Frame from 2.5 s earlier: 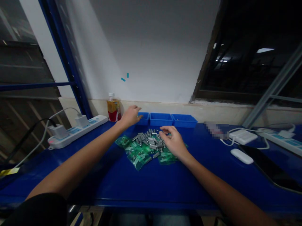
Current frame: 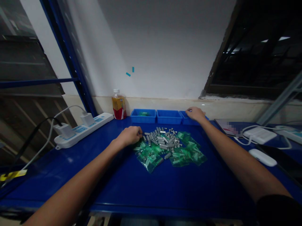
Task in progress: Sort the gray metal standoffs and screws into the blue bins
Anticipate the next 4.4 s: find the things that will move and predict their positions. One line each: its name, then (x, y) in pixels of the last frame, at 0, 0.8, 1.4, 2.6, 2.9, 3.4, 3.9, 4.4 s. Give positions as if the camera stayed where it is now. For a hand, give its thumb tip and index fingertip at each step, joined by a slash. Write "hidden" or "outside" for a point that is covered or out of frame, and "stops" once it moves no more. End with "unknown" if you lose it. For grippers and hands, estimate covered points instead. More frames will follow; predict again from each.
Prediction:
small metal screw: (188, 111) (189, 114) (191, 117) stops
gray metal standoff: hidden hidden hidden hidden (146, 130) (166, 139) (169, 137) (169, 138)
left hand: (142, 137)/(142, 136) (167, 138)/(167, 133) (167, 138)/(162, 145) (144, 138)/(145, 136) (149, 134)/(149, 131) (169, 142)/(165, 137) (167, 137)/(164, 134) (166, 140)/(168, 137)
right hand: (186, 112)/(186, 113) (171, 144)/(170, 143) (170, 145)/(170, 143) unknown

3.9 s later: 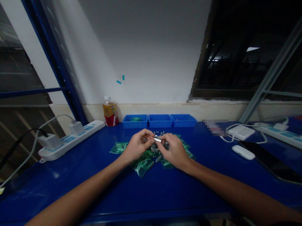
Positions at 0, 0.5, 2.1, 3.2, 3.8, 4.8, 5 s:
left hand: (156, 140)/(153, 138) (155, 143)/(157, 140) (135, 144)/(139, 141) (139, 140)/(138, 142) stops
right hand: (158, 142)/(158, 143) (159, 138)/(159, 149) (173, 117)/(178, 118) (177, 123)/(175, 123) (181, 121)/(182, 121) (175, 121)/(174, 122) (174, 120)/(174, 120)

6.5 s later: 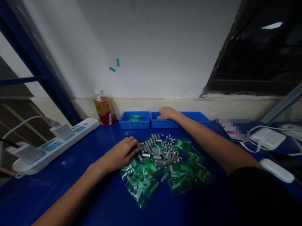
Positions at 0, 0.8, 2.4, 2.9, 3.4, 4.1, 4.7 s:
gray metal standoff: hidden (139, 144) (148, 144) (158, 153) (159, 152) (194, 125) (197, 115)
left hand: (138, 149)/(138, 150) (139, 145)/(137, 145) (149, 147)/(148, 144) (158, 155)/(155, 159) (159, 159)/(159, 156) (141, 149)/(143, 146) (135, 146)/(137, 145)

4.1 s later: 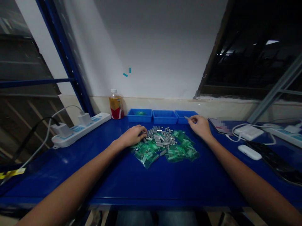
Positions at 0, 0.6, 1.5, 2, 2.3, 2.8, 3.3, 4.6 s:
gray metal standoff: (187, 118) (190, 112) hidden hidden hidden hidden hidden hidden
gray metal standoff: hidden hidden hidden (159, 131) (158, 133) (158, 115) stops
left hand: (146, 135)/(147, 133) (141, 133)/(142, 133) (147, 128)/(145, 128) (158, 132)/(157, 133) (157, 134)/(159, 134) (151, 133)/(150, 131) (144, 136)/(146, 134) (144, 135)/(145, 136)
right hand: (188, 119)/(189, 121) (190, 114)/(189, 112) (165, 113)/(167, 113) (159, 137)/(159, 137) (160, 135)/(160, 138) (159, 117)/(159, 118) (158, 116)/(159, 115) (159, 114)/(161, 115)

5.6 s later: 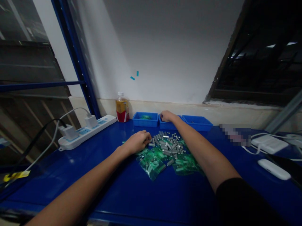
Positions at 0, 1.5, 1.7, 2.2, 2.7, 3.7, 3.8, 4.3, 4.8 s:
gray metal standoff: hidden hidden (153, 129) (165, 112) (166, 120) hidden hidden hidden hidden
left hand: (149, 141)/(150, 141) (151, 135)/(152, 135) (153, 130)/(154, 128) (164, 111)/(163, 111) (151, 143)/(153, 143) (165, 114)/(164, 113) (163, 116)/(163, 115) (153, 138)/(154, 138) (150, 136)/(152, 137)
right hand: (162, 121)/(162, 120) (166, 120)/(163, 120) (166, 118)/(163, 117) (166, 113)/(165, 112) (166, 120)/(166, 119) (166, 117)/(164, 116) (169, 115)/(168, 114) (169, 118)/(168, 118) (167, 119)/(165, 119)

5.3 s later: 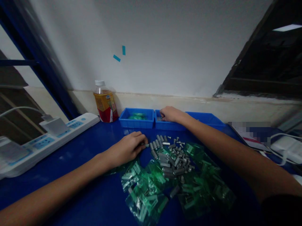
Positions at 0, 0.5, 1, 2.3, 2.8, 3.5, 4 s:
gray metal standoff: (147, 145) (147, 145) (147, 144) (164, 134) (174, 114) (169, 120) (169, 120)
left hand: (144, 145)/(147, 146) (145, 145)/(147, 145) (145, 144)/(147, 145) (166, 138)/(167, 133) (173, 134)/(172, 125) (166, 141)/(166, 140) (172, 135)/(171, 136)
right hand: (164, 119)/(163, 118) (165, 120)/(163, 117) (161, 120)/(160, 117) (168, 137)/(166, 136) (175, 115)/(174, 116) (168, 113)/(168, 113) (176, 143)/(173, 141)

